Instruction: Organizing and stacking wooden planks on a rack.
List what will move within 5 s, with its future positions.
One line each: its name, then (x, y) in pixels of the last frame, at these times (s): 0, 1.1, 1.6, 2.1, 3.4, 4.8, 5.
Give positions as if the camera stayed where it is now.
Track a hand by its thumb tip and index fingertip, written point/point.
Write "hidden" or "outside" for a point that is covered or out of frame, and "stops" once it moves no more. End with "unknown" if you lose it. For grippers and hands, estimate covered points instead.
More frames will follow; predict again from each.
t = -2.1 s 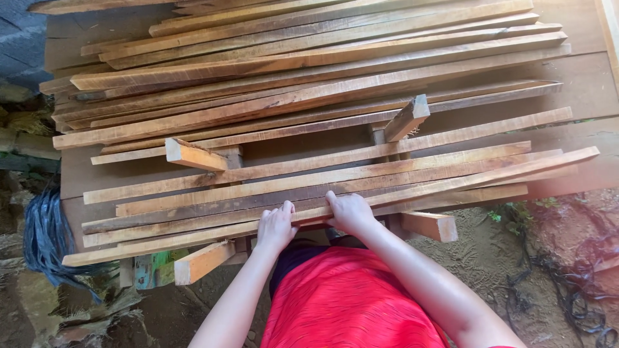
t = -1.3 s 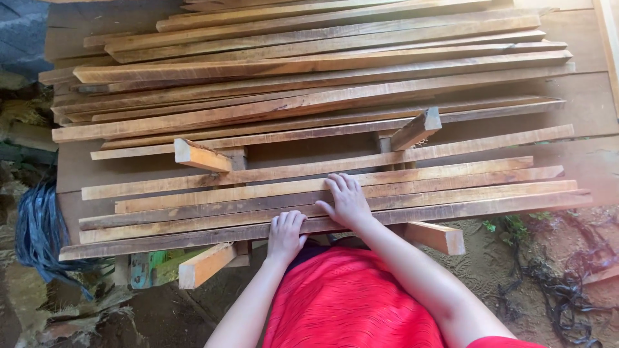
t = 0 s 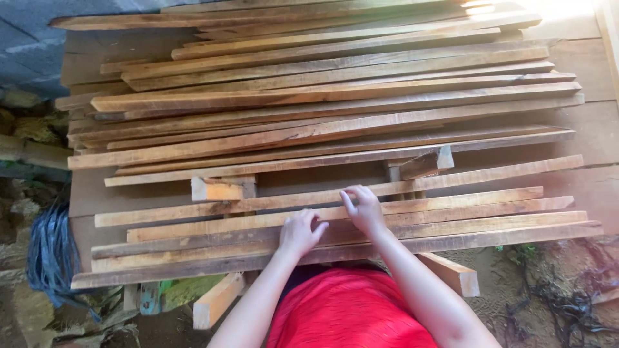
long light orange wooden plank: (327, 129) (320, 120) (327, 249) (332, 246) (338, 253) (330, 252) (332, 254)
left hand: (327, 228)/(317, 224) (277, 138)/(271, 119) (285, 267)/(280, 250) (288, 258)/(280, 243) (301, 277)/(288, 248) stops
right hand: (342, 195)/(346, 192) (364, 127)/(369, 110) (363, 250)/(362, 232) (352, 254)/(357, 237) (346, 261)/(352, 245) (338, 258)/(346, 246) (336, 263)/(338, 246)

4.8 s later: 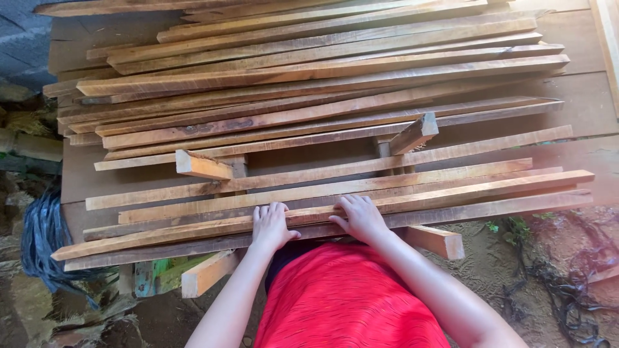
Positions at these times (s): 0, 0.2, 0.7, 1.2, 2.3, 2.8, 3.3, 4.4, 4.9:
long wooden plank with a dark gray-brown face: (327, 230) (327, 230) (327, 230) (327, 230) (323, 190) stops
long light orange wooden plank: (324, 214) (326, 216) (329, 213) (327, 214) (316, 216) (322, 217) (330, 225) (322, 227) (318, 230)
left hand: (299, 236)/(285, 209) (299, 237)/(284, 209) (297, 235)/(288, 210) (299, 228)/(290, 212) (311, 227)/(299, 203) (300, 230)/(296, 213) (305, 239)/(300, 222) (299, 239)/(295, 225) (300, 242)/(295, 226)
right hand: (332, 219)/(339, 207) (330, 223)/(332, 207) (327, 223)/(334, 205) (326, 228)/(333, 212) (323, 199)/(323, 184) (346, 225)/(345, 207) (348, 234)/(348, 215) (336, 235)/(337, 218) (330, 239)/(336, 221)

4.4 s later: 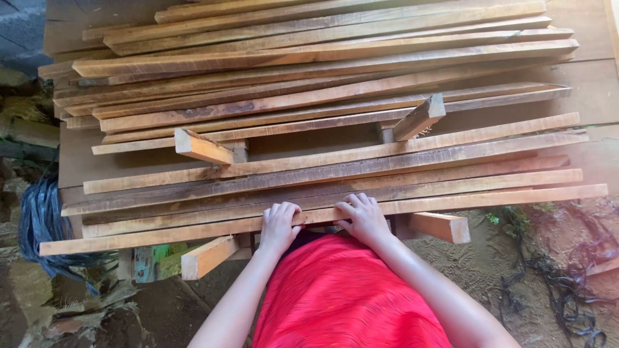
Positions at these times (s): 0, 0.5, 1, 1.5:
long wooden plank with a dark gray-brown face: (327, 173) (327, 173) (328, 180) (331, 205)
left hand: (300, 227)/(298, 212) (302, 230)/(298, 214) (301, 230)/(299, 214) (316, 232)/(301, 200)
right hand: (338, 223)/(339, 206) (332, 227)/(338, 209) (323, 192)/(326, 176) (324, 220)/(327, 199)

